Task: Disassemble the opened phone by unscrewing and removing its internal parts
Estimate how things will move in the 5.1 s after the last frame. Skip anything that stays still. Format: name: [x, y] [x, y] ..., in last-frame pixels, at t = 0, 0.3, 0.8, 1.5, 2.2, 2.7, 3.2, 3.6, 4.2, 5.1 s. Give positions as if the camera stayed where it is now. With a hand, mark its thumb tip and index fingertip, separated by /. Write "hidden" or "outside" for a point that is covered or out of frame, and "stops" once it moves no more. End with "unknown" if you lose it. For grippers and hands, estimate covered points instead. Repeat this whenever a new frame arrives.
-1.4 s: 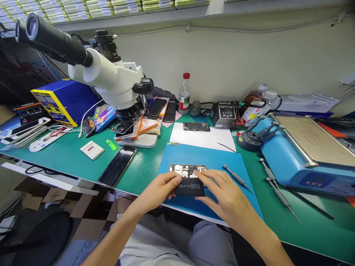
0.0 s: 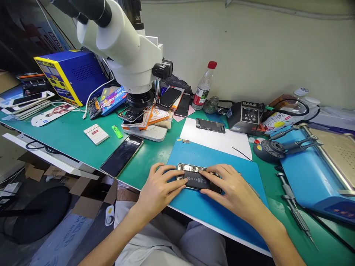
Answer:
small metal bracket: [185, 140] [185, 140] [185, 140] [185, 140] [185, 140] [185, 140] [185, 140] [185, 140] [185, 139] [205, 155]
left hand: [183, 183]/[188, 180] [183, 184]/[189, 181] [183, 184]/[188, 180] [185, 184]/[188, 181] [185, 184]/[188, 181] [193, 185]/[195, 171] [195, 190]/[200, 181] [199, 189]/[201, 181] [189, 141]/[187, 133] [207, 144]/[205, 137]
right hand: [203, 187]/[200, 172] [202, 187]/[199, 172] [207, 187]/[203, 177] [199, 185]/[197, 182] [199, 176]/[191, 177] [239, 180]/[234, 175] [218, 198]/[207, 195] [218, 195]/[209, 188] [227, 194]/[222, 185] [234, 194]/[226, 185]

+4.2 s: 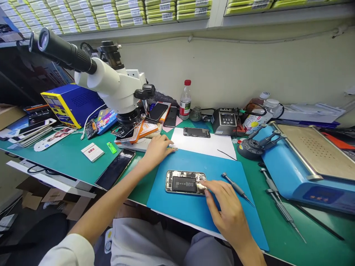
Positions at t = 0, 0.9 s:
small metal bracket: [172, 147] [192, 159]
left hand: [175, 148]/[174, 140] [191, 149]/[190, 142]

